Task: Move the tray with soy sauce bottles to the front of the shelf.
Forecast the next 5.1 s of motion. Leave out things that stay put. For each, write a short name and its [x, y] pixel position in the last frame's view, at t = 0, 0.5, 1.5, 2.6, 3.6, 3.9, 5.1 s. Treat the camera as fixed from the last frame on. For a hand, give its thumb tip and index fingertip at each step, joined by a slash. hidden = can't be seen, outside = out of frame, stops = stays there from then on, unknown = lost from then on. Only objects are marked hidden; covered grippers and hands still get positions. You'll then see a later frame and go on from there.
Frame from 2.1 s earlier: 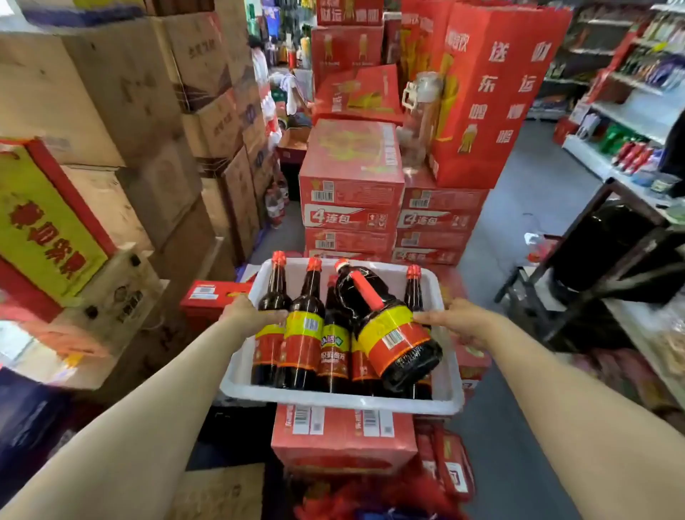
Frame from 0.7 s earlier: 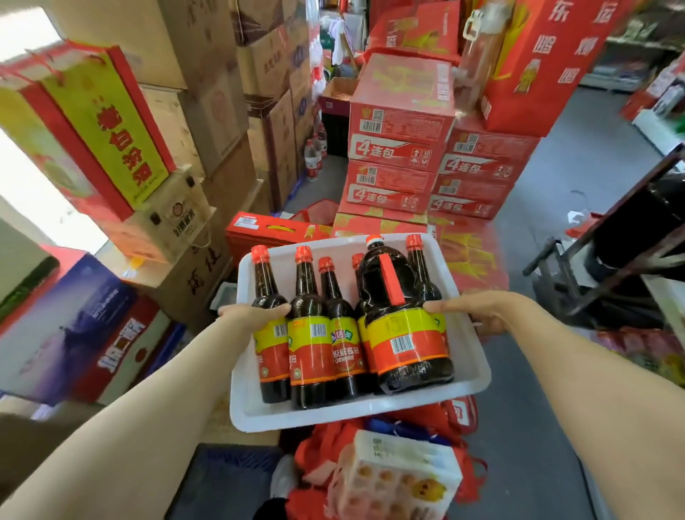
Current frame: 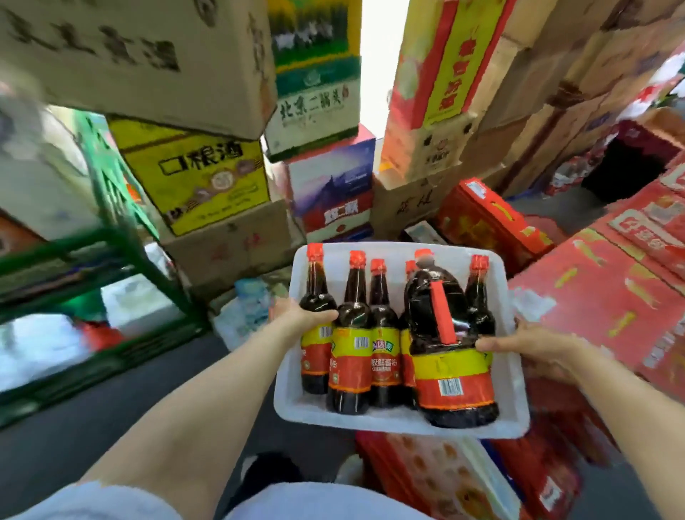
white plastic tray: [400, 341] [148, 407] outside hidden hidden hidden hidden
large soy sauce bottle with red handle: [445, 343] [197, 377] outside outside hidden hidden hidden
slim soy sauce bottle with red cap: [481, 316] [172, 342] outside hidden hidden hidden hidden
slim soy sauce bottle with red cap: [409, 338] [165, 394] outside hidden hidden hidden hidden
slim soy sauce bottle with red cap: [351, 339] outside outside hidden hidden hidden hidden
slim soy sauce bottle with red cap: [317, 324] [10, 465] outside hidden hidden hidden hidden
slim soy sauce bottle with red cap: [383, 338] [137, 412] outside hidden hidden hidden hidden
left hand: [340, 311]/[281, 303] [73, 427]/[1, 469] outside unknown
right hand: [468, 349]/[484, 343] [201, 373]/[254, 332] outside unknown

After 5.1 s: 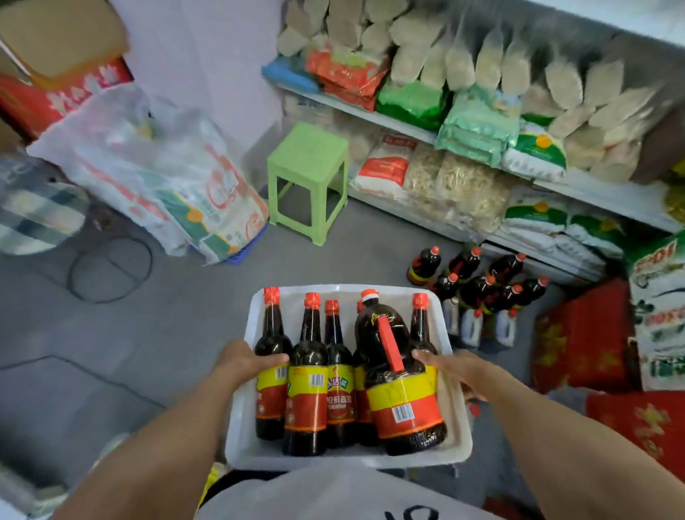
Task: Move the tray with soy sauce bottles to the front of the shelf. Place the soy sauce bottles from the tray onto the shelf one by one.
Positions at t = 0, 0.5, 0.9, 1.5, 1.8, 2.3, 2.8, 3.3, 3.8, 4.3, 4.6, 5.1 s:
white plastic tray: [349, 377] [295, 204] [296, 131] [295, 86] [297, 95] [298, 106] [300, 85] stops
large soy sauce bottle with red handle: [395, 375] [336, 220] [329, 149] [321, 113] [320, 119] [319, 129] [318, 105] [321, 116] [326, 72] [304, 2] outside outside
slim soy sauce bottle with red cap: [424, 354] [352, 183] [342, 107] [334, 76] [332, 86] [332, 99] [338, 85] stops
slim soy sauce bottle with red cap: [362, 381] [308, 211] [306, 138] [304, 101] [305, 110] [304, 121] hidden hidden hidden [313, 76] stops
slim soy sauce bottle with red cap: [307, 381] [265, 199] [269, 125] [276, 83] [279, 92] [280, 103] [286, 89] stops
slim soy sauce bottle with red cap: [272, 369] [240, 200] [247, 130] [262, 85] [266, 93] [267, 104] [270, 98] stops
slim soy sauce bottle with red cap: [338, 377] [278, 141] [283, 59] [288, 28] [291, 45] [292, 60] [302, 42] stops
left hand: [289, 359]/[254, 361] [253, 200]/[223, 210] [255, 133]/[229, 146] [267, 92]/[250, 100] [272, 98]/[251, 106] [274, 103]/[252, 113] [321, 93]/[315, 105] [319, 100]/[314, 110] [321, 40]/[322, 62] outside outside outside
right hand: [411, 352]/[441, 363] [349, 200]/[370, 222] [343, 133]/[360, 151] [332, 99]/[349, 129] [330, 114]/[340, 128] [331, 121]/[346, 149] [336, 118]/[337, 125] [338, 117]/[334, 128] [337, 66]/[332, 88] [306, 8]/[311, 21] outside outside

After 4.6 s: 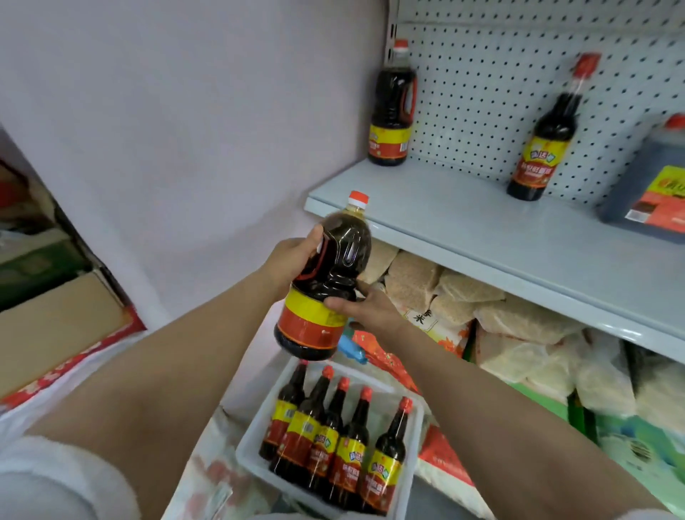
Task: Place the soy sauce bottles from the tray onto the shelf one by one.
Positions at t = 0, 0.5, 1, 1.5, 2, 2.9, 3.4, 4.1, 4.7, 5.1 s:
large soy sauce bottle with red handle: [326, 279] [396, 136] [447, 154] [440, 142] [436, 139] [438, 132] [433, 121] stops
left hand: [323, 227]/[325, 252] [376, 81]/[379, 116] [441, 116]/[430, 146] [416, 116]/[425, 136] [404, 135]/[415, 143] [431, 173]/[418, 148] [422, 169]/[408, 146] [426, 158]/[412, 136] [401, 180]/[391, 166] [353, 255]/[355, 228]
right hand: [325, 303]/[335, 285] [402, 175]/[408, 143] [448, 194]/[456, 161] [443, 174]/[459, 160] [429, 157]/[443, 159] [440, 154]/[447, 165] [441, 152]/[447, 157] [442, 148]/[452, 141] [412, 185]/[429, 173] [384, 255]/[391, 227]

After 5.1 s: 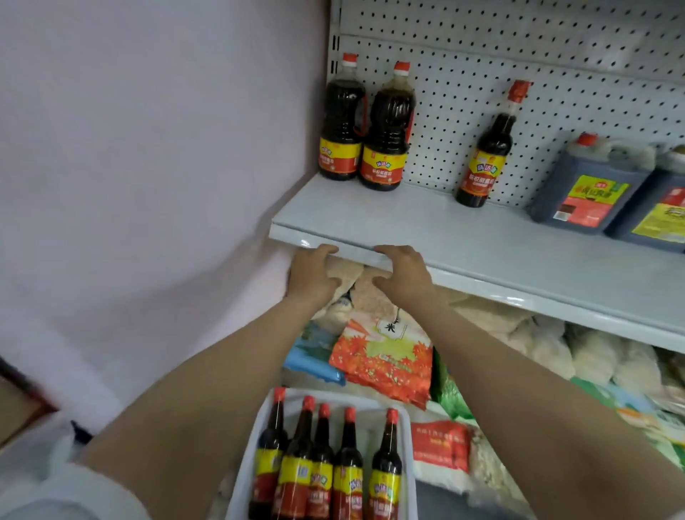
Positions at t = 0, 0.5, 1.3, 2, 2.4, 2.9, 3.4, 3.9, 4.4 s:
slim soy sauce bottle with red cap: [385, 472] [385, 472] [385, 472] [386, 473] [406, 443] [520, 253] [558, 191] [549, 156] [554, 150]
left hand: [341, 286]/[336, 255] [328, 389]/[323, 355] [371, 440]/[364, 420] [401, 443]/[385, 438] [428, 415]/[404, 402] [562, 205]/[526, 195] [553, 222]/[530, 188] [538, 181]/[519, 163] [519, 198]/[504, 183]
right hand: [376, 282]/[376, 251] [378, 391]/[383, 350] [398, 472]/[414, 453] outside/[431, 508] [413, 488]/[431, 459] [475, 312]/[496, 284] [521, 240]/[536, 224] [516, 225]/[535, 195] [516, 225]/[532, 200]

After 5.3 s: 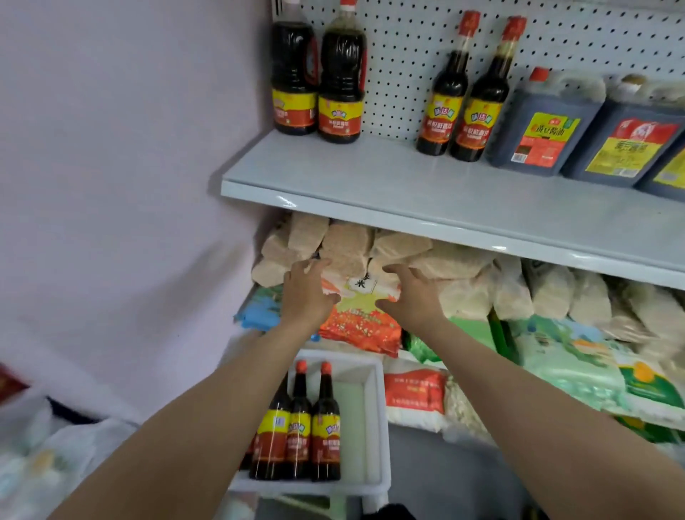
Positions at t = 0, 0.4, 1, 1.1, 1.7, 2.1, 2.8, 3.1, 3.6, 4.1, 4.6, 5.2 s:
slim soy sauce bottle with red cap: [325, 426] [325, 426] [325, 426] [325, 426] [339, 415] [352, 374] [488, 149] [494, 138] [481, 124] [486, 126] stops
left hand: [337, 300]/[329, 264] [323, 352]/[310, 326] [348, 373]/[323, 365] [346, 373]/[321, 371] [352, 377]/[345, 383] [374, 342]/[372, 338] [506, 165]/[495, 120] [513, 145]/[498, 104] [501, 124]/[487, 89] [457, 158]/[444, 125] [333, 243]/[317, 201] [278, 333]/[264, 305]
right hand: [376, 305]/[384, 272] [359, 359]/[363, 330] [370, 385]/[373, 368] [372, 389]/[374, 371] [371, 401]/[375, 385] [365, 403]/[374, 367] [466, 209]/[480, 180] [480, 181]/[497, 165] [476, 158]/[490, 145] [473, 176]/[493, 155] [373, 238]/[391, 206] [315, 328]/[320, 299]

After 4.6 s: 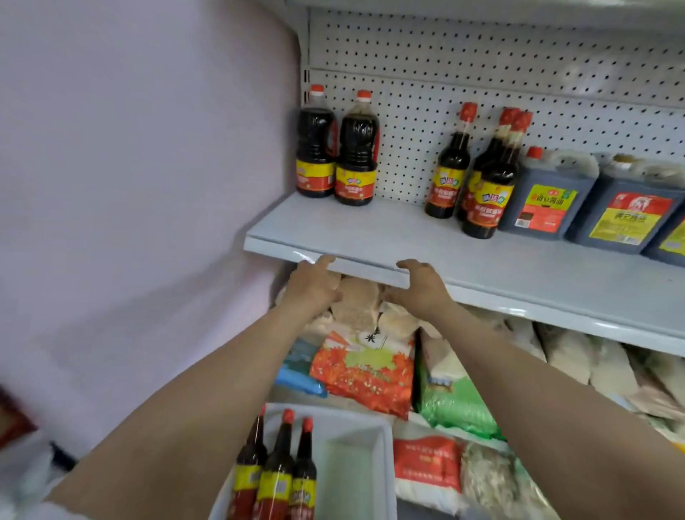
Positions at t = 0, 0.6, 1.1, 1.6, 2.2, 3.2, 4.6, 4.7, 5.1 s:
slim soy sauce bottle with red cap: [276, 472] [276, 472] [276, 472] [285, 471] [294, 417] [457, 214] [454, 179] [456, 176] [457, 173]
left hand: [343, 298]/[330, 259] [285, 386]/[273, 355] [303, 419]/[283, 419] [298, 437]/[286, 444] [316, 387]/[306, 385] [483, 227]/[459, 190] [443, 206]/[433, 182] [455, 211]/[440, 187] [455, 206]/[440, 187]
right hand: [380, 295]/[399, 265] [321, 383]/[329, 352] [334, 432]/[339, 412] [332, 454]/[337, 436] [311, 456]/[324, 422] [427, 256]/[457, 245] [435, 235]/[458, 213] [441, 237]/[458, 214] [444, 241]/[460, 213]

